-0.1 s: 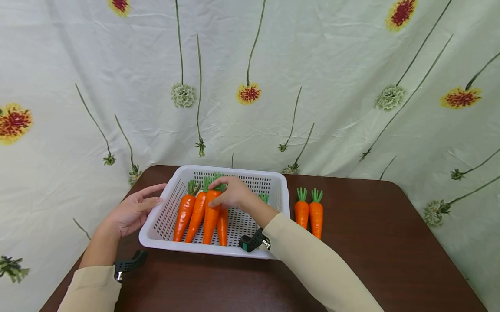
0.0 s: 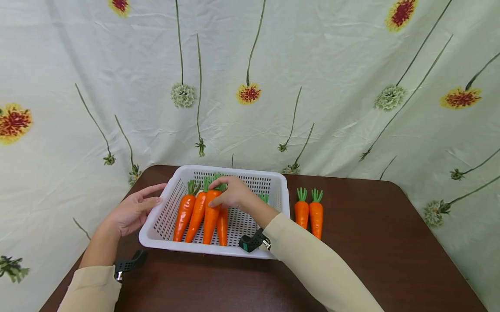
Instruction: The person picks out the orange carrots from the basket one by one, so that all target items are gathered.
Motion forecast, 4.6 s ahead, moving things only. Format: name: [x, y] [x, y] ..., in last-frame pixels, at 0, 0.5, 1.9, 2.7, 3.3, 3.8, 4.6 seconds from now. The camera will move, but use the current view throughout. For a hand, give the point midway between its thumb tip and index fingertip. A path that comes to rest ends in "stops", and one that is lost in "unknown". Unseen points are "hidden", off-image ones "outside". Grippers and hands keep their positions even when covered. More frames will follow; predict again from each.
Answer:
orange carrot: [211, 213] [212, 212] [218, 203] [240, 202] [261, 200] [285, 202] [320, 210]
right hand: [199, 198] [201, 195] [206, 185] [229, 182] [252, 180] [278, 182] [312, 193]

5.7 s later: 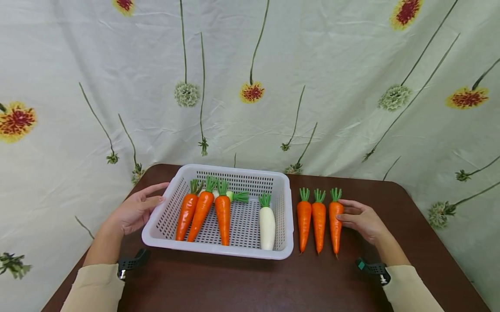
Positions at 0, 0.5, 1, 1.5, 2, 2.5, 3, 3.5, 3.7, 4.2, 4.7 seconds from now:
right hand: [326, 208] [325, 209] [326, 210] [327, 211] [327, 208] [324, 206] [315, 204] [298, 202] [291, 201] [273, 198] [254, 192]

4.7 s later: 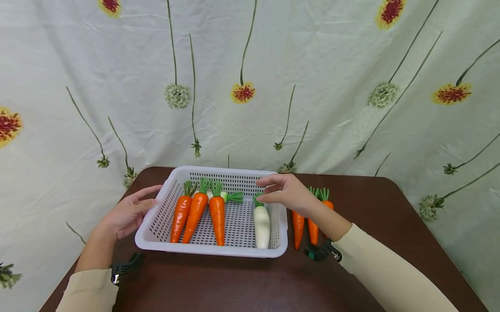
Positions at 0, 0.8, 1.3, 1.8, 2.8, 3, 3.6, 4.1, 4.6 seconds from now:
orange carrot: [218, 218] [218, 218] [218, 218] [218, 218] [218, 218] [218, 218] [220, 216] [221, 215] [225, 212]
right hand: [248, 191] [220, 193] [211, 200] [207, 204] [202, 207] [202, 207] [204, 204] [207, 200] [212, 195]

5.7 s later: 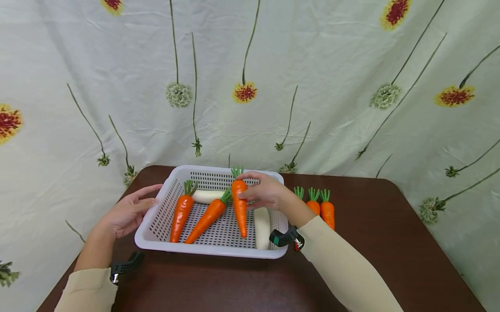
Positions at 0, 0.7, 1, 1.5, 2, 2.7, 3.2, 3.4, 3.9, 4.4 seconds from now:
orange carrot: [240, 205] [259, 201] [270, 200] [289, 202] [306, 207] [327, 216] [339, 219] [343, 220] stops
right hand: [227, 187] [246, 181] [258, 180] [278, 182] [295, 187] [316, 198] [329, 202] [333, 203] [333, 207] [331, 208]

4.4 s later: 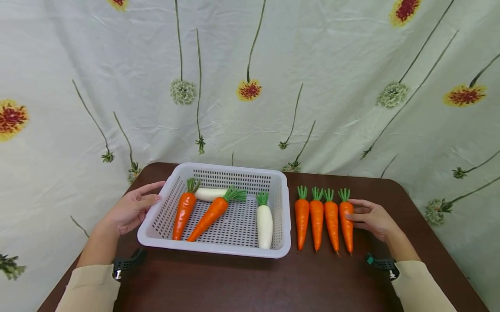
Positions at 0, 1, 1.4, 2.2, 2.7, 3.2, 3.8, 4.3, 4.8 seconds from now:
right hand: [335, 208] [335, 209] [334, 209] [335, 209] [335, 209] [332, 200] [310, 195] [287, 194] [264, 194]

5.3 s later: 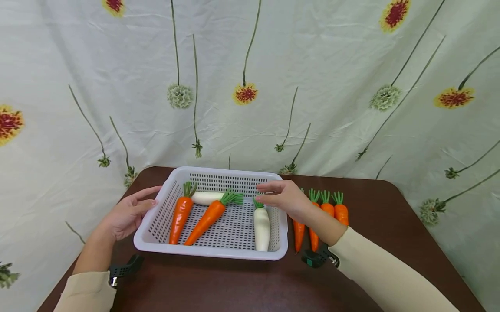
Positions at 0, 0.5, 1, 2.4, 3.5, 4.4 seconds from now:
orange carrot: [207, 220] [207, 220] [207, 220] [207, 221] [210, 219] [220, 211]
right hand: [246, 193] [234, 194] [221, 191] [202, 205] [205, 203] [211, 192]

